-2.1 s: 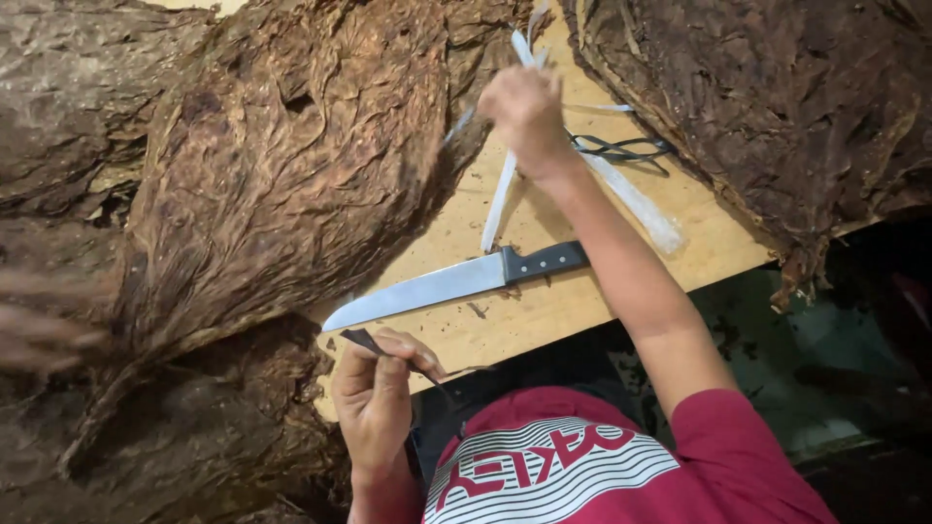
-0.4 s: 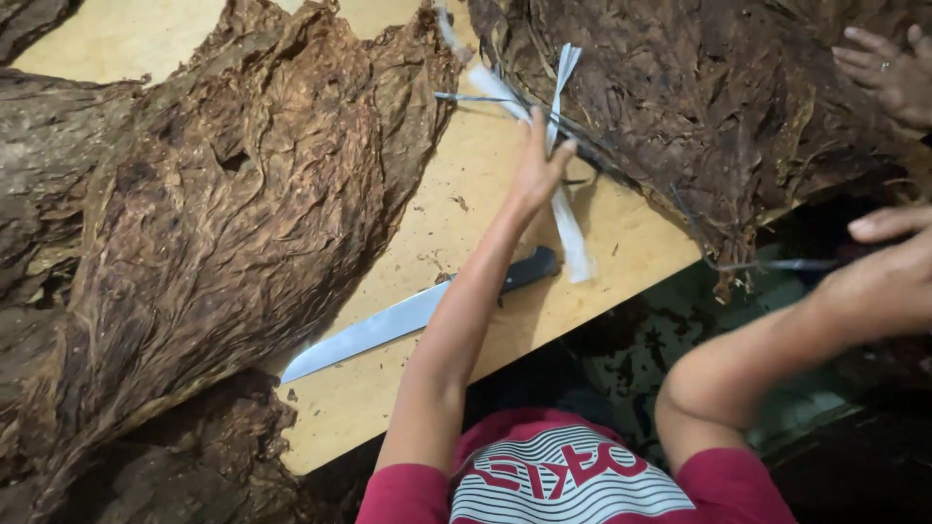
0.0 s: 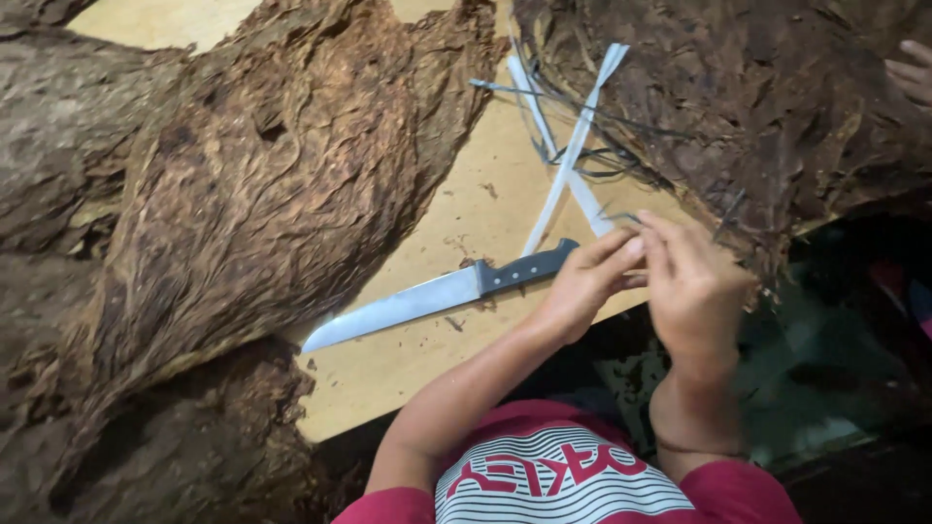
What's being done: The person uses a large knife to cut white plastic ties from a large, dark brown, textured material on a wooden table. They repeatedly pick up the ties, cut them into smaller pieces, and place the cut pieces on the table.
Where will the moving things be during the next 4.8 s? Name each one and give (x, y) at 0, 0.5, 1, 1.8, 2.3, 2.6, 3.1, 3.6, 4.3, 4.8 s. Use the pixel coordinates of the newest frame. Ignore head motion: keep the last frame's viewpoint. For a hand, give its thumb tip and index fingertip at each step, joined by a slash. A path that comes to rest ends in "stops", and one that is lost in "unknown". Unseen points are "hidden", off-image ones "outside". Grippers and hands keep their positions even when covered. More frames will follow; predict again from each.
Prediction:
large knife with black handle: (444, 294) (444, 294) (444, 294) (444, 294) (444, 294) (444, 294) (444, 294) (461, 296) (435, 276) (524, 269)
dark plastic tie: (633, 221) (492, 237) (477, 249) (442, 277) (460, 265) (443, 281) (498, 265) (409, 268) (451, 291) (471, 309)
left hand: (651, 245)/(660, 227) (406, 210)/(417, 206) (353, 221)/(362, 222) (452, 281)/(461, 269) (478, 291)/(483, 294) (465, 278)/(468, 281) (477, 286)/(488, 272) (419, 285)/(420, 269) (443, 321)/(412, 306) (468, 337)/(441, 332)
right hand: (651, 221)/(655, 215) (617, 264)/(612, 259) (710, 300)/(707, 294) (479, 284)/(479, 290) (489, 258)/(494, 255) (488, 251)/(492, 253) (512, 237)/(516, 241) (490, 318)/(469, 269) (491, 310)/(473, 291) (565, 334)/(565, 308)

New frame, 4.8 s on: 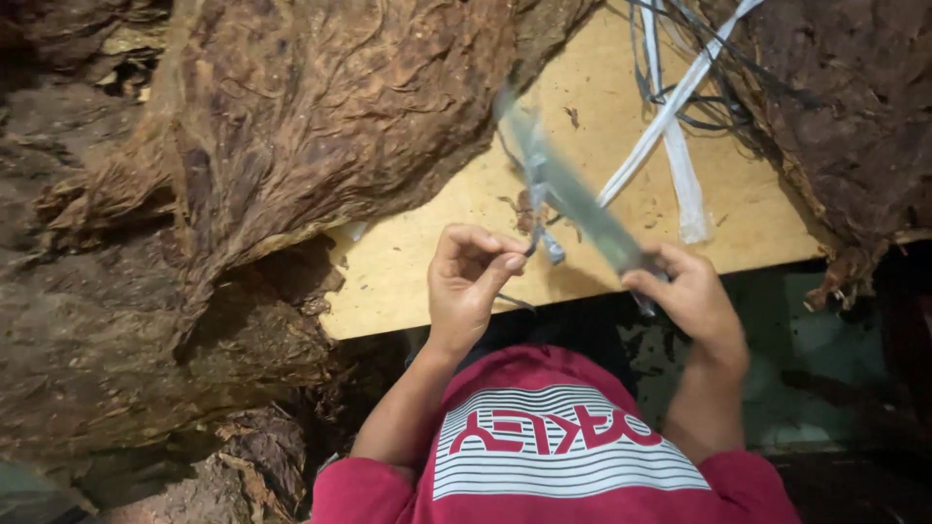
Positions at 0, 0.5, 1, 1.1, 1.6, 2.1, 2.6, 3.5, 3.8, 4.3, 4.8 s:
large knife with black handle: (578, 204) (557, 180) (572, 183) (609, 185) (847, 212) outside (843, 218) (758, 235) (775, 214) outside (873, 255)
dark plastic tie: (536, 226) (557, 232) (557, 225) (568, 229) (470, 226) outside (746, 233) (693, 239) (686, 239) (779, 252) (727, 145)
left hand: (524, 255)/(497, 242) (550, 246)/(519, 231) (549, 242)/(544, 217) (542, 242)/(546, 224) (480, 71)/(493, 80) outside (718, 237)/(753, 217) (670, 237)/(669, 232) (661, 220)/(674, 216) (751, 218)/(767, 229) (726, 160)/(728, 169)
right hand: (613, 278)/(618, 251) (557, 253)/(560, 219) (570, 229)/(566, 217) (586, 218)/(578, 209) (743, 313)/(728, 285) outside (807, 333)/(737, 293) (727, 246)/(713, 229) (731, 291)/(704, 270) (822, 375)/(772, 344) (792, 291)/(807, 258)

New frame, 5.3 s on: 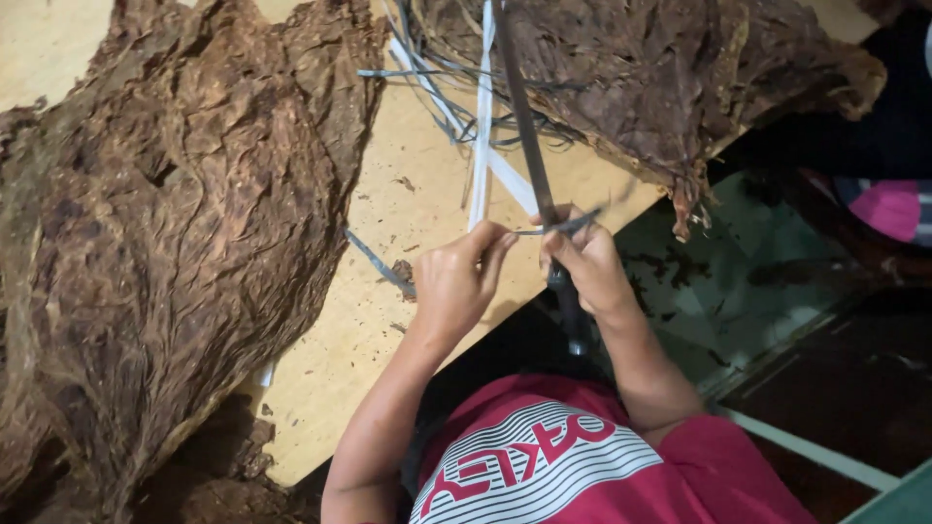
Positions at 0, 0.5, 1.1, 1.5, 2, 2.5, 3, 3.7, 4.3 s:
large knife with black handle: (540, 186) (561, 179) (538, 214) (745, 185) (865, 255) (728, 186) (547, 198) (467, 270) (504, 237)
dark plastic tie: (527, 231) (524, 242) (359, 264) hidden hidden hidden hidden hidden hidden
wide white plastic strip: (266, 376) (266, 376) (266, 376) (266, 376) (266, 376) (258, 374) (250, 373) (406, 303) (448, 310)
left hand: (512, 240)/(509, 239) (498, 253)/(494, 255) (422, 200)/(425, 202) (371, 43)/(383, 29) (440, 129)/(444, 114) (297, 307)/(271, 299) (275, 371)/(247, 378) (512, 373)/(496, 378) (495, 344)/(495, 341)
right hand: (544, 233)/(539, 219) (563, 223)/(550, 216) (581, 285)/(560, 297) (718, 290)/(793, 231) (834, 303)/(844, 268) (740, 252)/(758, 208) (605, 260)/(598, 223) (490, 335)/(472, 309) (516, 327)/(510, 290)

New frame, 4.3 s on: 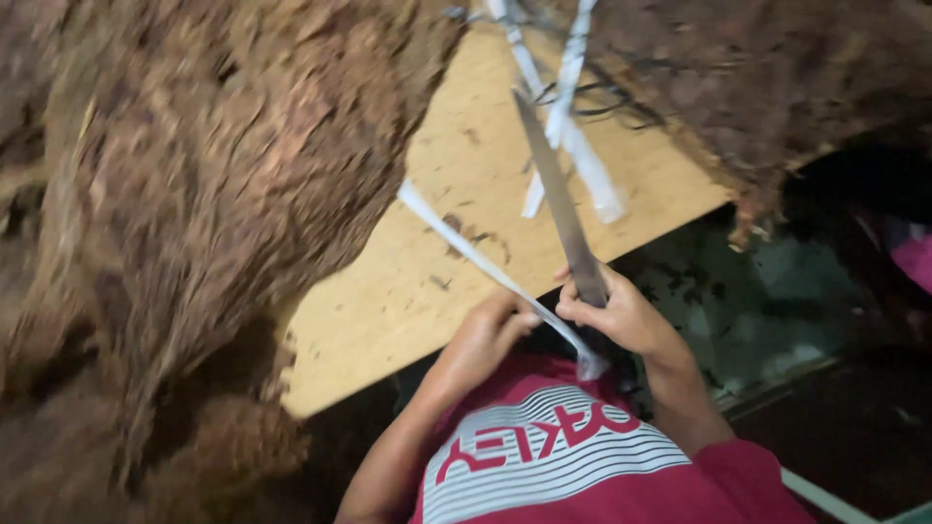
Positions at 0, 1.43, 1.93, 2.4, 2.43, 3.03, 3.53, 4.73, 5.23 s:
wide white plastic strip: (502, 279) (527, 251) (536, 238) (536, 224) (533, 220) (516, 207) (513, 133) (509, 202) (502, 161)
left hand: (542, 323)/(539, 320) (526, 271)/(527, 235) (532, 262)/(539, 227) (522, 239)/(541, 188) (519, 236)/(537, 185) (514, 217)/(513, 170) (511, 130)/(502, 85) (500, 181)/(502, 178) (464, 134)/(461, 130)

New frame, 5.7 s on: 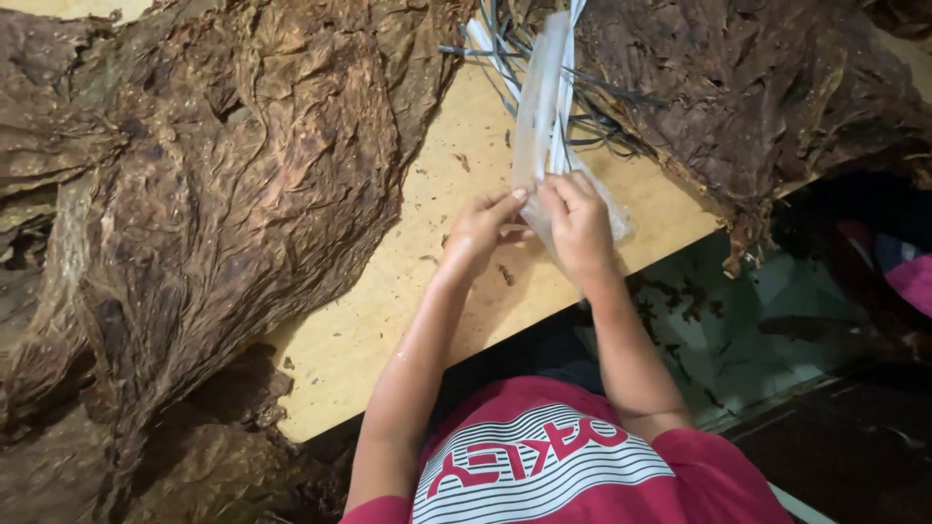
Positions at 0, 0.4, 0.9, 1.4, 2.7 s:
wide white plastic strip: (534, 160) (529, 152) (557, 93) (532, 81) (532, 81)
bundle of brown tobacco leaves: (233, 175) (233, 175) (233, 175) (233, 175) (274, 148)
left hand: (527, 191)/(528, 192) (529, 189)/(533, 188) (532, 56)/(520, 54) (423, 240)/(409, 195) (158, 346)/(26, 284)
right hand: (545, 185)/(541, 190) (542, 192)/(536, 192) (604, 158)/(605, 148) (560, 201)/(572, 182) (440, 282)/(434, 275)

